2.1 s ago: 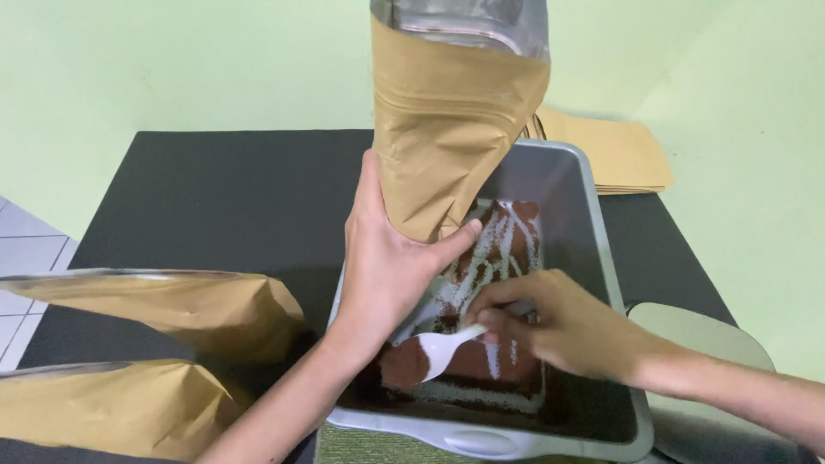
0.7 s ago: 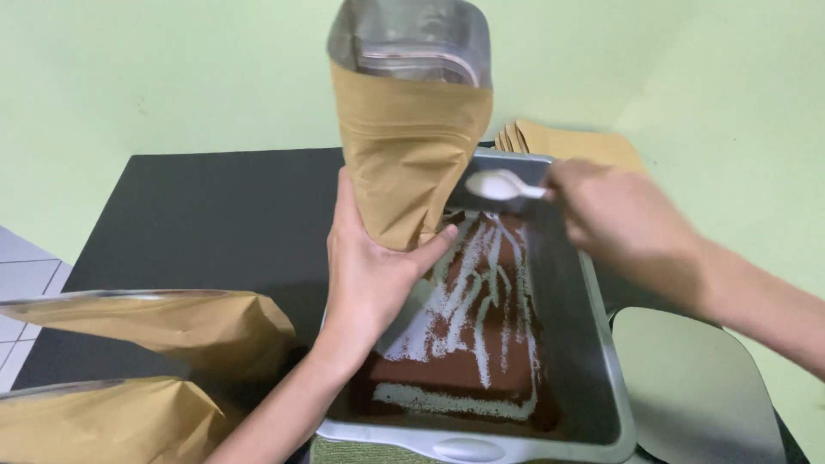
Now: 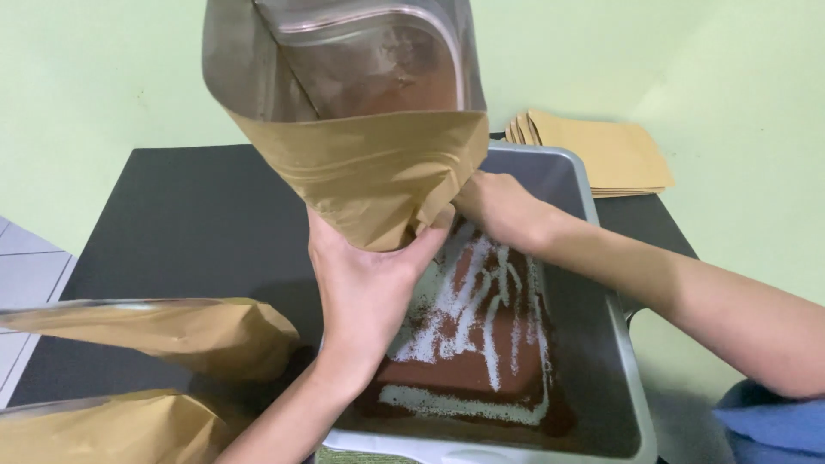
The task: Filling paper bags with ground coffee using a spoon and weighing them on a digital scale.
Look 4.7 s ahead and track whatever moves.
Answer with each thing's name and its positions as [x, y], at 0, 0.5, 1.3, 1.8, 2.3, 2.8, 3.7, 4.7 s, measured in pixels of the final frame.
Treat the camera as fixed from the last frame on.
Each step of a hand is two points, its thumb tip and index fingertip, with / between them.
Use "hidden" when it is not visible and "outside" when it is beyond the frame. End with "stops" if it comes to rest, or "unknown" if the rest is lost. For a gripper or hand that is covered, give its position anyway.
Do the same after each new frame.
open kraft paper pouch with foil lining: [367, 135] [362, 129] [381, 130] [380, 130] [386, 133] [399, 134] [456, 152] [456, 138]
white plastic spoon: [500, 203] [485, 213] [528, 246] [551, 370] [433, 371] [403, 372] [630, 193] [535, 301]
left hand: [448, 216]/[364, 165] [448, 215]/[359, 161] [448, 217]/[346, 141] [454, 217]/[362, 156] [453, 215]/[365, 158] [455, 217]/[361, 147] [470, 260]/[419, 191] [467, 237]/[399, 174]
right hand: [501, 251]/[490, 262] [525, 216]/[502, 198] [533, 238]/[545, 240] [549, 323]/[537, 332] [473, 342]/[457, 355] [434, 334]/[440, 357] [678, 173]/[654, 189] [598, 332]/[583, 326]

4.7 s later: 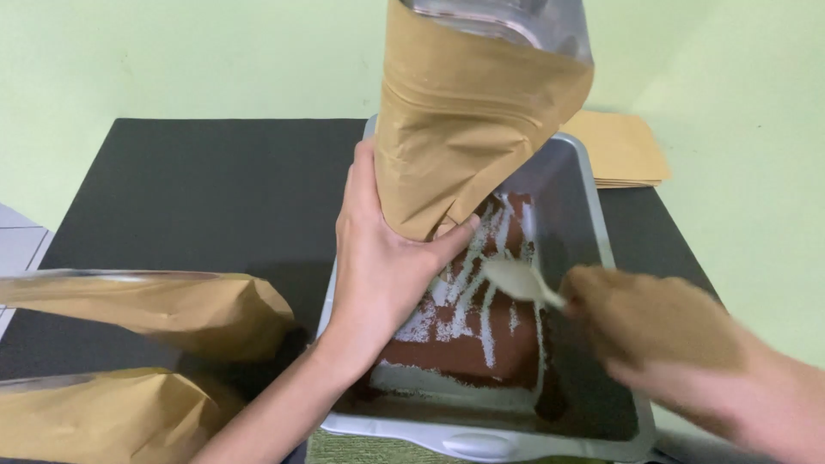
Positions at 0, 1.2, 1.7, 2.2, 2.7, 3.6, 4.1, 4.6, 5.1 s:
open kraft paper pouch with foil lining: [467, 113] [482, 111] [481, 120] [473, 136] [495, 159] [441, 101] [471, 412] [486, 435] outside
white plastic spoon: [535, 289] [411, 376] [425, 373] [602, 252] [654, 43] [561, 361] [594, 443] [626, 447] [626, 447]
left hand: [474, 219]/[405, 151] [466, 218]/[406, 146] [472, 232]/[417, 154] [480, 249]/[428, 170] [475, 269]/[450, 182] [576, 269]/[391, 114] outside/[437, 446] outside/[433, 436] outside
right hand: [597, 321]/[582, 315] [453, 375]/[447, 375] [453, 355]/[468, 376] [669, 258]/[641, 273] [739, 17]/[717, 55] [593, 363]/[590, 361] outside/[591, 399] outside outside

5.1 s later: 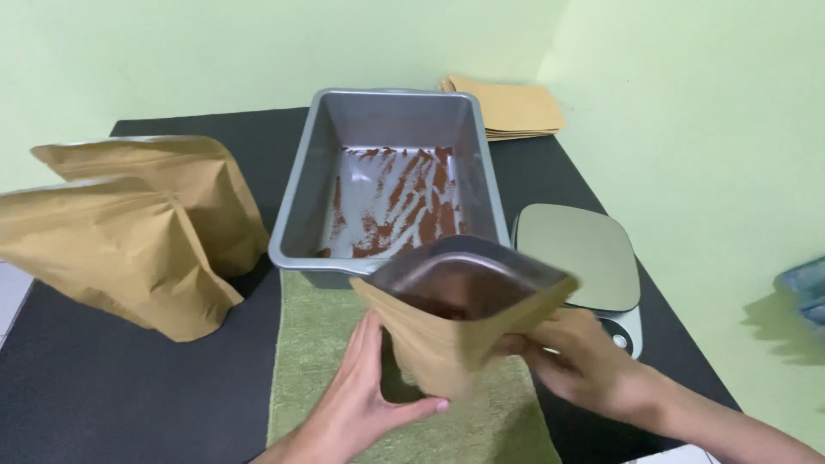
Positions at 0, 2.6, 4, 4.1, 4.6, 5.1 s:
open kraft paper pouch with foil lining: [458, 322] [636, 182] [328, 63] [361, 76] [349, 62] [390, 78]
white plastic spoon: [483, 247] [483, 247] [457, 256] [454, 267] [445, 206] [438, 156]
left hand: [447, 404]/[407, 312] [462, 370]/[438, 357] [391, 106]/[274, 70] [392, 112]/[306, 50] [372, 101]/[288, 40] [380, 115]/[310, 46]
right hand: [517, 346]/[500, 345] [667, 224]/[686, 208] [481, 255]/[471, 272] [473, 269]/[484, 269] [451, 123]/[451, 129] [468, 137]/[462, 147]

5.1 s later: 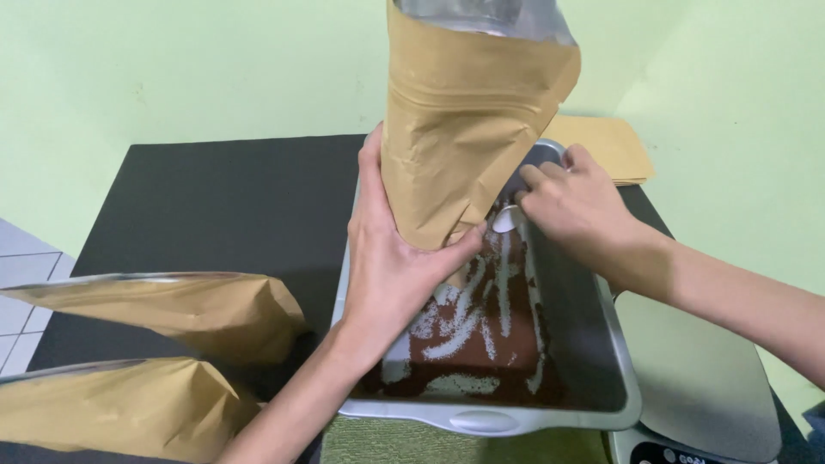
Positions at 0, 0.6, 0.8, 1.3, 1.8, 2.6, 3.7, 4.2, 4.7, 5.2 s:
open kraft paper pouch with foil lining: [462, 122] [445, 124] [454, 123] [452, 112] [423, 124] [472, 186] [405, 115] [356, 113] [372, 112] [373, 115]
white plastic spoon: [511, 217] [555, 330] [530, 351] [407, 353] [457, 341] [586, 85] hidden [425, 329] [467, 239] [473, 253]
left hand: [487, 227]/[392, 121] [475, 224]/[387, 125] [474, 224]/[385, 122] [468, 219]/[374, 121] [463, 218]/[386, 139] [468, 272]/[449, 179] [461, 201]/[366, 135] [440, 183]/[288, 137] [450, 193]/[349, 135] [447, 197]/[349, 142]
right hand: [552, 197]/[543, 208] [562, 304]/[561, 305] [537, 318]/[542, 324] [422, 331]/[422, 336] [472, 318]/[472, 327] [625, 61]/[623, 71] [464, 217]/[466, 202] [489, 326]/[451, 336] [503, 251]/[481, 231] [506, 262]/[505, 253]

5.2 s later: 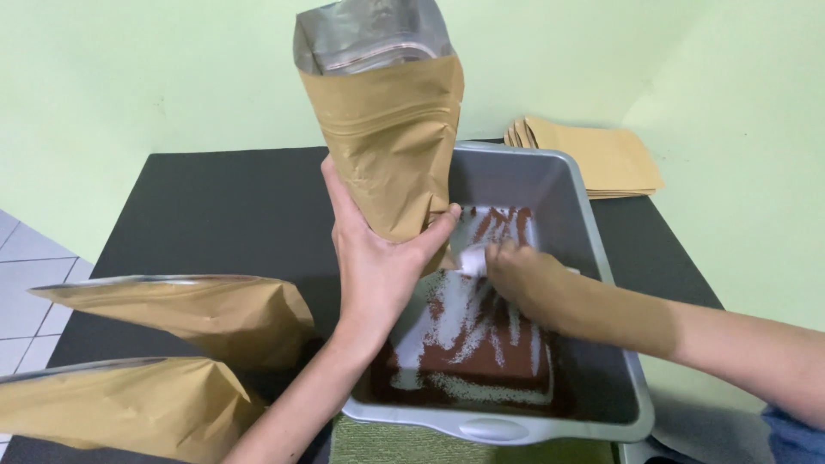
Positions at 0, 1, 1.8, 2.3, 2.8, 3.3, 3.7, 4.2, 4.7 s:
open kraft paper pouch with foil lining: [384, 126] [399, 125] [413, 128] [415, 125] [457, 145] [474, 183] [488, 201] [475, 155] [467, 150]
white plastic spoon: [480, 263] hidden [525, 364] [412, 358] [447, 350] [625, 206] [581, 100] [531, 207] [524, 267]
left hand: [455, 206]/[362, 151] [461, 210]/[372, 154] [464, 212]/[376, 146] [462, 213]/[378, 144] [481, 235]/[415, 147] [487, 263]/[444, 180] [484, 278]/[460, 190] [480, 245]/[426, 157] [474, 240]/[420, 154]
right hand: [513, 272]/[512, 264] [530, 208]/[534, 209] [530, 327]/[543, 339] [445, 333]/[443, 358] [460, 330]/[466, 348] [660, 193]/[633, 203] [614, 87]/[610, 84] [573, 192]/[563, 199] [543, 236]/[537, 251]

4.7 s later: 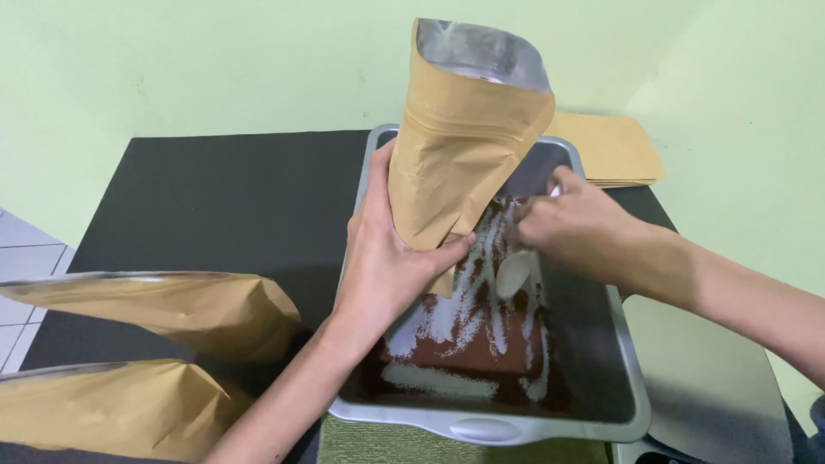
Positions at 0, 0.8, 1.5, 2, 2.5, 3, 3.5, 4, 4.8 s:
open kraft paper pouch with foil lining: [462, 139] [462, 136] [437, 119] [446, 121] [467, 146] [486, 166] [430, 126] [416, 114] [416, 112]
white plastic spoon: [522, 260] [546, 351] [407, 358] [428, 350] [624, 188] [578, 45] [513, 189] [533, 179] [486, 265]
left hand: [470, 236]/[411, 143] [468, 235]/[410, 144] [454, 216]/[380, 131] [460, 222]/[393, 133] [467, 245]/[418, 146] [473, 260]/[442, 160] [466, 217]/[378, 133] [460, 211]/[371, 134] [460, 210]/[371, 136]
right hand: [542, 228]/[535, 244] [535, 308]/[520, 325] [441, 334]/[428, 351] [443, 323]/[448, 346] [662, 182]/[636, 173] [710, 6]/[653, 29] [552, 197]/[538, 196] [494, 220]/[476, 218] [524, 282]/[505, 271]

